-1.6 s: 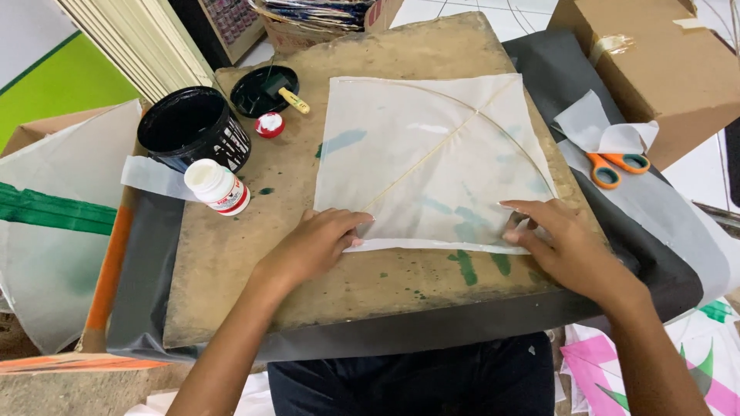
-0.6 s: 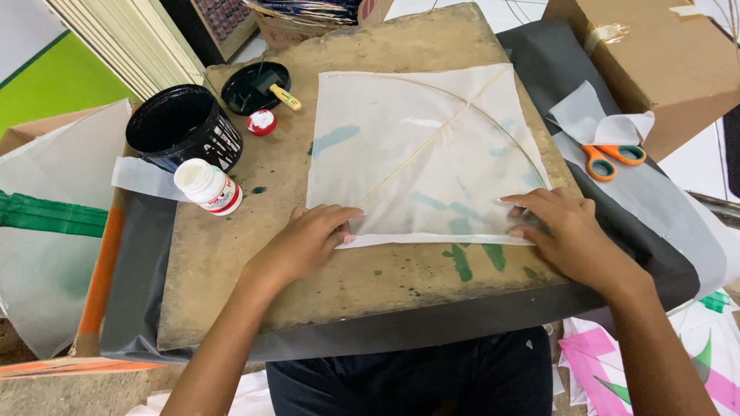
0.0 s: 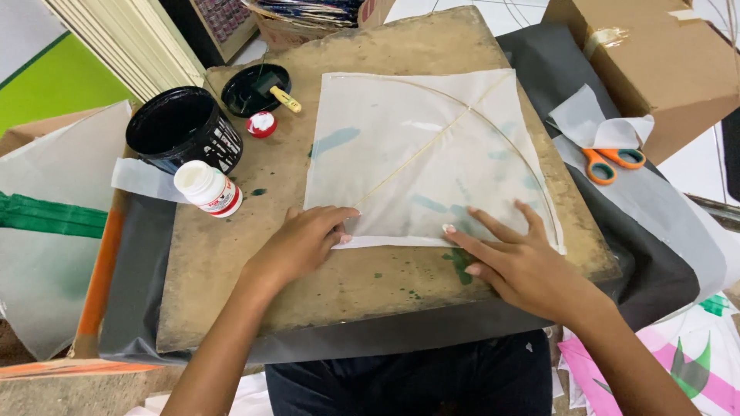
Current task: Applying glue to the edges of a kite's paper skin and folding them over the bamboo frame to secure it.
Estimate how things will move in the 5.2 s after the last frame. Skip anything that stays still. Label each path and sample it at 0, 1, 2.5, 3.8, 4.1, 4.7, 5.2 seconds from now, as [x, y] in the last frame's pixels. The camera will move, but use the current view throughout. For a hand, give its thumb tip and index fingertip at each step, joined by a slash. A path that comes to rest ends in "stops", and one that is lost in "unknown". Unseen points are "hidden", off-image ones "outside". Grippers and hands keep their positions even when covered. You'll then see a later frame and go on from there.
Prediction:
white paper kite with bamboo frame: [425, 159] [422, 162] [406, 161] stops
left hand: [336, 233]/[357, 218] [336, 233]/[356, 220] [323, 268]/[341, 234] [311, 274]/[319, 230] [313, 270]/[329, 240] [367, 288]/[368, 259] [375, 271]/[377, 230]
right hand: [472, 265]/[448, 231] [444, 264]/[417, 226] [352, 256]/[338, 216] [358, 253]/[348, 202] [376, 238]/[360, 193] [410, 258]/[395, 205] [446, 251]/[438, 187]

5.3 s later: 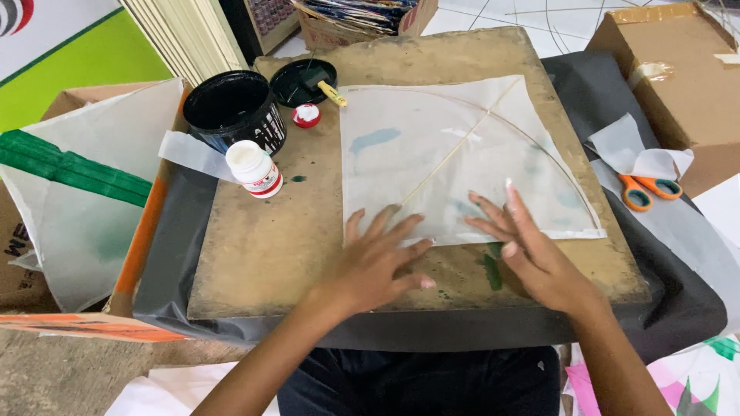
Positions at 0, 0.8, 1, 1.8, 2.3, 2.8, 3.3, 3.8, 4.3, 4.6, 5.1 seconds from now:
white paper kite with bamboo frame: [453, 163] [452, 163] [450, 164] [455, 162] [459, 163] [468, 163] [463, 167] [460, 169] [461, 167] [459, 170] [467, 182]
left hand: [433, 281]/[430, 247] [452, 284]/[443, 245] [450, 282]/[441, 243] [518, 301]/[511, 254] [524, 289]/[503, 256] [545, 296]/[534, 255] [526, 290]/[517, 252] [507, 286]/[492, 235] [448, 280]/[447, 234] [439, 293]/[437, 243] [455, 296]/[453, 257]
right hand: [503, 246]/[503, 178] [512, 263]/[508, 202] [527, 261]/[525, 201] [572, 286]/[571, 223] [603, 279]/[620, 212] [595, 287]/[611, 218] [622, 273]/[652, 208] [553, 276]/[570, 209] [560, 245]/[581, 185] [513, 248]/[530, 186] [527, 220]/[547, 169]

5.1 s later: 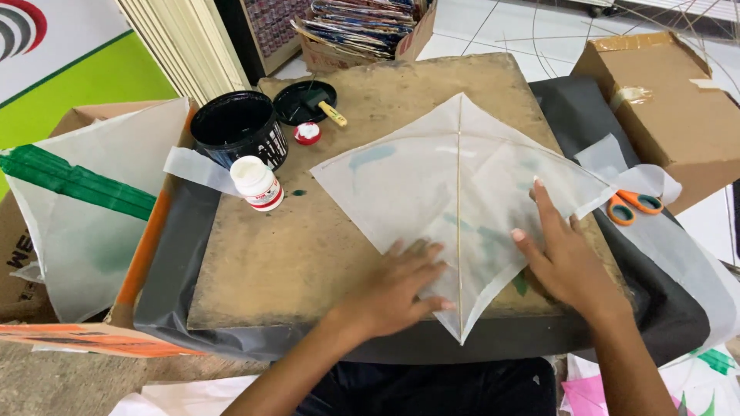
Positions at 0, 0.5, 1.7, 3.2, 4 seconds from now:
white paper kite with bamboo frame: [461, 196] [459, 200] [420, 199] [423, 225] [394, 259]
left hand: [450, 306]/[448, 269] [466, 333]/[463, 273] [438, 262]/[430, 230] [476, 287]/[458, 239] [467, 291]/[439, 238]
right hand: [517, 233]/[536, 185] [505, 219]/[520, 172] [575, 250]/[577, 196] [578, 238]/[579, 193] [556, 232]/[550, 192]

